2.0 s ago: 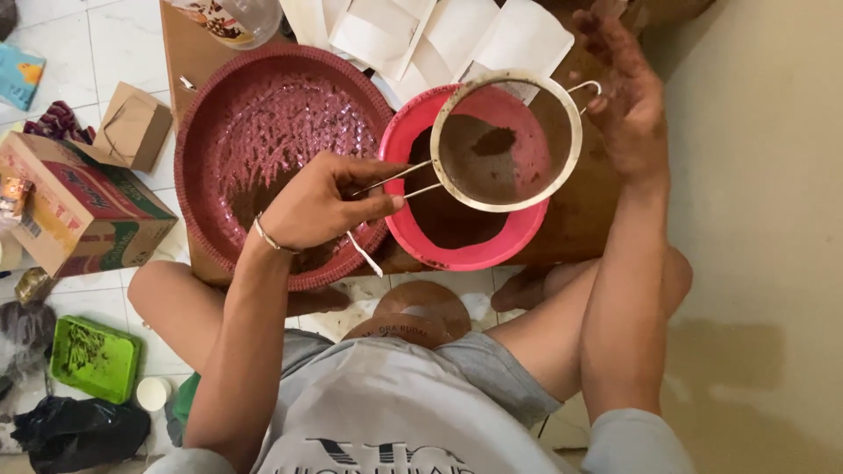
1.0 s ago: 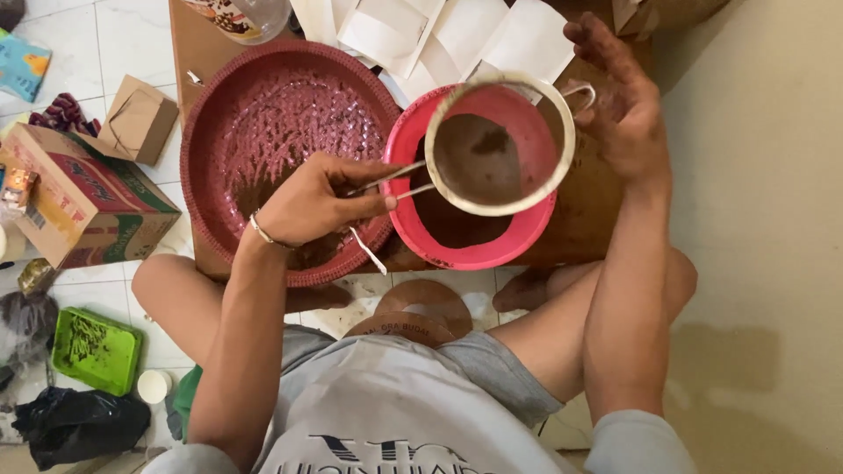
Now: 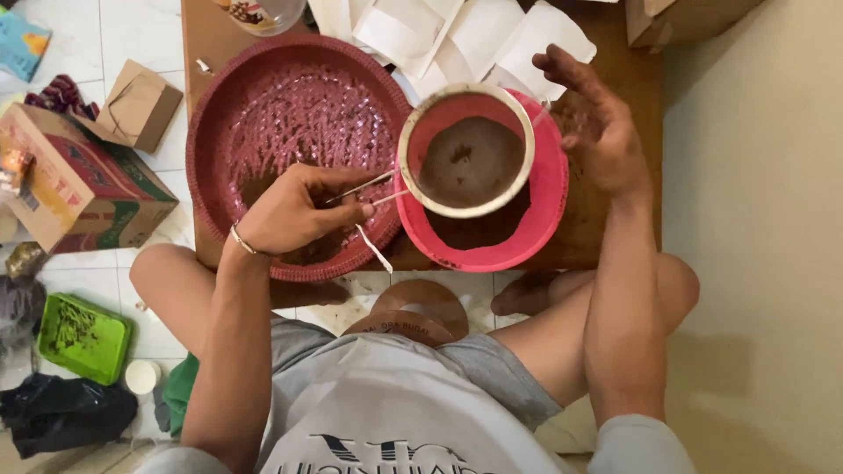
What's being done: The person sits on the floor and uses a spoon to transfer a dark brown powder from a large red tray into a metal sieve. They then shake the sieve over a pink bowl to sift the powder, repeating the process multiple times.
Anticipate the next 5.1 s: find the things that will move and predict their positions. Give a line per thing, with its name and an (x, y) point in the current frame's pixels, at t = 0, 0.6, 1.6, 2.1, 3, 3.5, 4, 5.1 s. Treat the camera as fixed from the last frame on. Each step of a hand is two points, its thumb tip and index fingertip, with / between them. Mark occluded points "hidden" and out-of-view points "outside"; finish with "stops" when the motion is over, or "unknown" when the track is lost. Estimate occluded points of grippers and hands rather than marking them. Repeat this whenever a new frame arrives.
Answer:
metal sieve: (466, 151) (386, 149) (308, 167) (350, 180) (374, 184) (373, 192) (357, 206) (305, 211)
metal spoon: (367, 240) (367, 240) (367, 240) (367, 240) (367, 240) (342, 247) (265, 235) (265, 231)
left hand: (364, 216)/(383, 180) (317, 235)/(318, 190) (311, 281)/(311, 267) (286, 289)/(283, 283) (388, 269)/(407, 271) (357, 273)/(366, 289) (261, 264)/(271, 279) (253, 279)/(268, 294)
right hand: (554, 142)/(553, 52) (470, 153)/(492, 99) (326, 247)/(327, 237) (387, 256)/(379, 260) (399, 266)/(398, 269) (398, 275)/(399, 262) (386, 283)/(390, 272) (351, 287)/(350, 239)

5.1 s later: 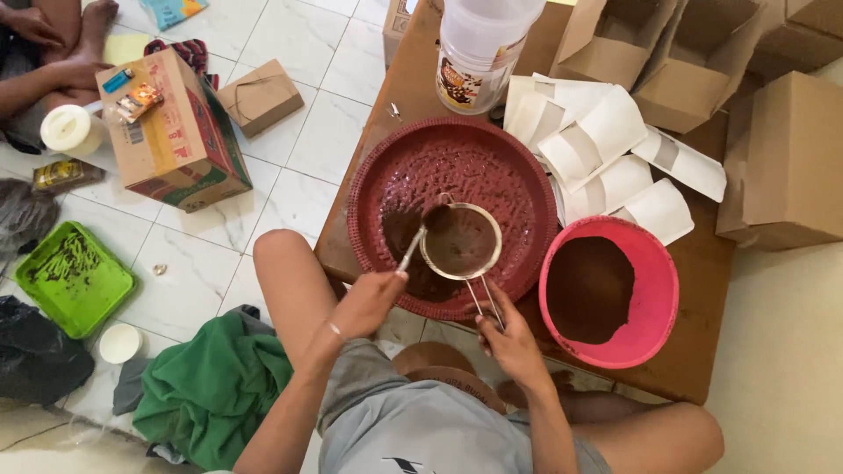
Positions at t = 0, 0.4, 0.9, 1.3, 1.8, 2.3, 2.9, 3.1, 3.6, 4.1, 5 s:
metal sieve: (461, 242) (447, 242) (479, 217) (497, 217) (510, 245) (511, 243) (595, 242) (624, 260) (671, 281) (659, 280) (634, 263)
metal spoon: (416, 242) (391, 230) (389, 248) (391, 257) (395, 265) (402, 258) stops
left hand: (401, 279)/(394, 297) (384, 264)/(379, 295) (393, 272)/(395, 296) (393, 278)/(393, 303) (394, 275)/(397, 298) (390, 292)/(378, 294) (484, 278)/(485, 268) (558, 283)/(562, 269) (642, 278)/(622, 211) (624, 263)/(606, 199) (618, 243)/(593, 181)
right hand: (478, 322)/(484, 281) (468, 317)/(472, 277) (487, 325)/(478, 288) (508, 291)/(505, 284) (560, 315)/(546, 297) (593, 317)/(566, 286) (755, 279)/(685, 262) (765, 295)/(717, 283) (811, 320)/(765, 306) (796, 317)/(754, 305) (773, 295)/(727, 280)

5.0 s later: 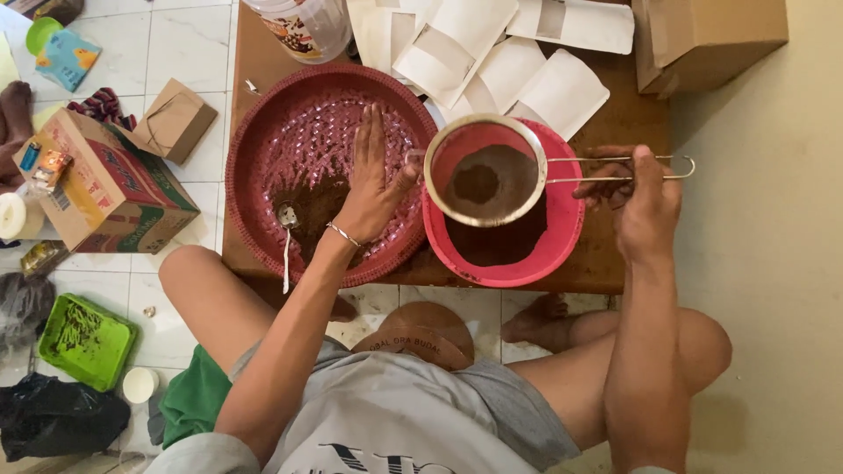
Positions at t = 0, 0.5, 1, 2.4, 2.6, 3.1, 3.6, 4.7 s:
metal sieve: (486, 171) (479, 153) (479, 150) (528, 165) (537, 167) (556, 160) (552, 181) (556, 195)
left hand: (425, 162)/(382, 99) (419, 158)/(381, 101) (415, 152)/(380, 97) (456, 146)/(429, 100) (468, 153)/(441, 101) (479, 158)/(454, 105) (490, 171)/(462, 114) (450, 192)/(432, 134)
right hand: (650, 151)/(601, 150) (636, 139)/(589, 136) (638, 137)/(589, 135) (701, 147)/(646, 153) (713, 152)/(658, 158) (739, 163)/(684, 166) (735, 169)/(681, 176) (658, 283)/(639, 279)

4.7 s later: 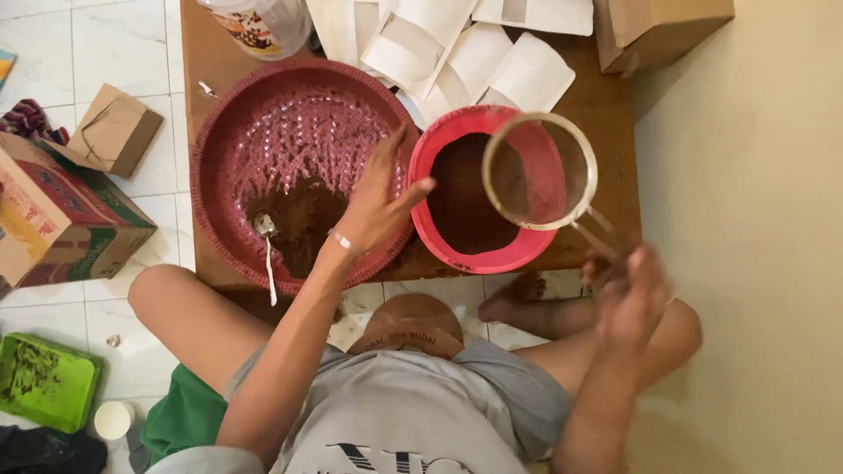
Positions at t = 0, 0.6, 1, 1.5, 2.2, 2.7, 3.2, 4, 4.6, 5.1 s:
metal sieve: (540, 172) (460, 200) (470, 192) (484, 186) (494, 187) (494, 190) (495, 190) (492, 192) (492, 191) (495, 183)
left hand: (438, 182)/(410, 126) (424, 225)/(421, 254) (438, 218)/(439, 241) (455, 216)/(453, 238) (503, 238)/(501, 186) (505, 235)/(494, 195) (506, 235)/(494, 191) (503, 233)/(493, 189) (503, 231)/(493, 190) (466, 156)/(464, 137)
right hand: (648, 246)/(628, 245) (433, 337)/(455, 287) (483, 290)/(491, 260) (488, 279)/(500, 247) (508, 277)/(507, 250) (510, 279)/(507, 250) (512, 279)/(507, 248) (510, 278)/(503, 247) (513, 276)/(505, 247) (525, 274)/(516, 246)

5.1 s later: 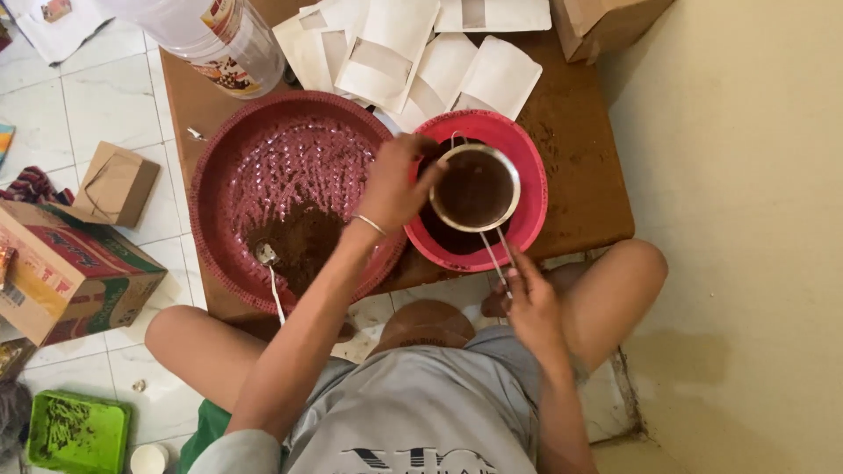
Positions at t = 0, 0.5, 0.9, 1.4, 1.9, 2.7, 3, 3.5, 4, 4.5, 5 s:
metal sieve: (476, 190) (472, 194) (479, 166) (501, 152) (484, 168) (476, 173) (467, 174) (453, 164) (452, 171) (452, 176) (457, 180)
left hand: (442, 167)/(438, 150) (428, 179)/(412, 189) (424, 161)/(428, 176) (436, 177)/(422, 167) (432, 182)/(404, 145) (422, 180)/(389, 142) (416, 180)/(385, 142) (402, 184)/(372, 146) stops
right hand: (515, 274)/(504, 247) (569, 254)/(550, 234) (660, 224)/(596, 166) (632, 111)/(584, 119) (607, 123)/(562, 135) (591, 126)/(550, 139) (577, 127)/(538, 140) (559, 123)/(522, 137) stops

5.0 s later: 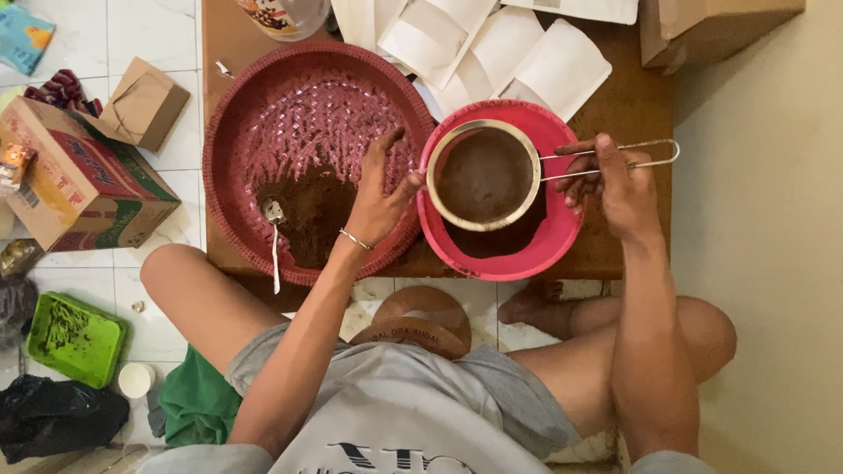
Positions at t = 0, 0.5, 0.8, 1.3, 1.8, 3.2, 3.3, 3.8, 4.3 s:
metal sieve: (485, 175) (486, 165) (484, 172) (486, 164) (390, 181) (336, 206) (339, 200) (316, 203) (325, 201)
metal spoon: (275, 244) (275, 244) (275, 244) (275, 244) (275, 244) (278, 246) (268, 245) (285, 237) (238, 238)
left hand: (424, 176)/(402, 127) (428, 177)/(403, 127) (426, 176)/(401, 126) (417, 179)/(393, 131) (247, 286)/(269, 297) (271, 271)/(271, 291) (259, 272)/(263, 294) (273, 283)/(274, 299) (241, 272)/(250, 298)
right hand: (613, 134)/(566, 149) (610, 133)/(567, 144) (614, 135)/(568, 147) (615, 139)/(574, 145) (466, 232)/(462, 204) (397, 233)/(390, 216) (401, 231)/(392, 212) (374, 235)/(369, 214) (386, 232)/(379, 212)

